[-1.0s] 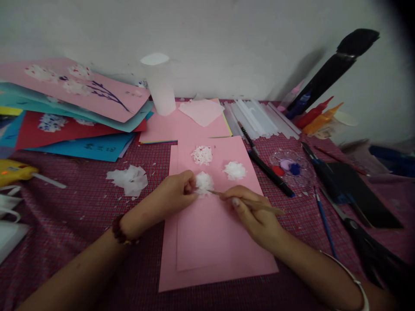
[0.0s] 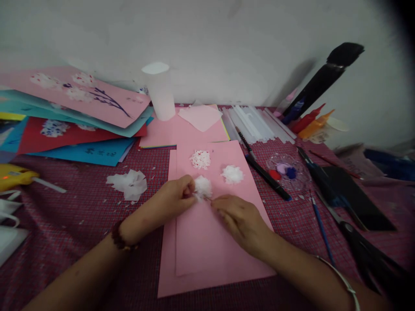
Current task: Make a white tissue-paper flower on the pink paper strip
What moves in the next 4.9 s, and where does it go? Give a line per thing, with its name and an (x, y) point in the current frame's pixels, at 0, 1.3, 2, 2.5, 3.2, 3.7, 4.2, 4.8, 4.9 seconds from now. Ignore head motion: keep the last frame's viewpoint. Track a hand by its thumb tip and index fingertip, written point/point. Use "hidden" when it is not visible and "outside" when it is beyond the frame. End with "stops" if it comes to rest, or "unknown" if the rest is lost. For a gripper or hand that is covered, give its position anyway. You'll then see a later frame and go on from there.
wooden paintbrush: (235, 213) (235, 213) (247, 194) (243, 196) (244, 197) (240, 191) (246, 193) (240, 203) (240, 206)
small white tissue piece: hidden hidden hidden hidden (178, 191) (196, 210) (207, 202) (206, 200) (206, 198)
left hand: (193, 198)/(192, 195) (191, 195)/(192, 197) (184, 202)/(190, 198) (130, 171)/(131, 172) (178, 190)/(180, 182) (198, 206)/(200, 209) (205, 198)/(204, 196) (201, 198)/(196, 200) (200, 202)/(196, 203)
right hand: (225, 209)/(214, 208) (220, 209)/(210, 210) (235, 194)/(229, 198) (231, 194)/(223, 202) (230, 197)/(224, 203) (229, 191)/(225, 194) (235, 193)/(232, 199) (229, 202)/(220, 205) (228, 204)/(219, 206)

